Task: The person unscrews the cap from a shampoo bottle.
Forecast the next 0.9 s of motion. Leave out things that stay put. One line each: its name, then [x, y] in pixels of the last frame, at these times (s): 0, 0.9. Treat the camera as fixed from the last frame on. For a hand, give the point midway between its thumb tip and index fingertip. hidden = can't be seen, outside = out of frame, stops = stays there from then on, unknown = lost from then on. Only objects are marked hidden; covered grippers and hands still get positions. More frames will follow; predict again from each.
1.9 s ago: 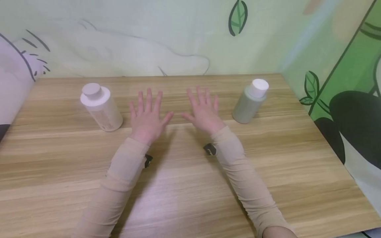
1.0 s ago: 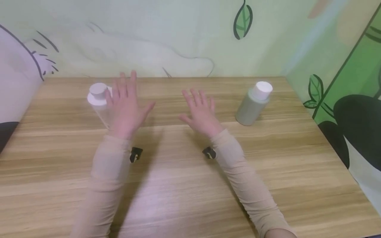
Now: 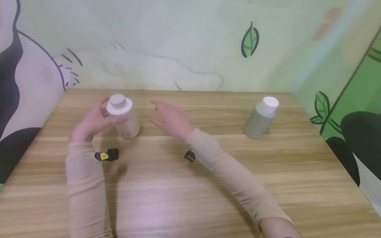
left hand: [121, 107] [130, 112]
right hand: [152, 111] [116, 102]

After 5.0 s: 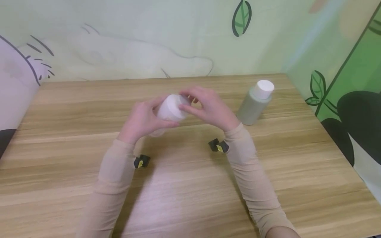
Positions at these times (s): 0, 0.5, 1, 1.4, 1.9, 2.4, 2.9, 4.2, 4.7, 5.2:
right hand: [178, 103] [179, 105] [178, 103] [179, 103] [178, 104] [178, 95] [177, 101] [182, 106] [182, 100] [180, 104]

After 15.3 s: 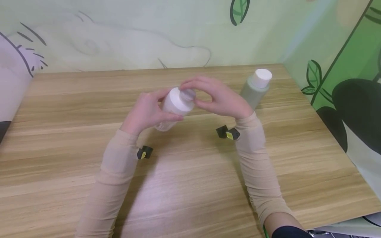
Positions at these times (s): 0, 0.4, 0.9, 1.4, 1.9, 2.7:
right hand: [184, 97] [187, 87] [183, 94] [183, 96] [184, 93] [185, 98]

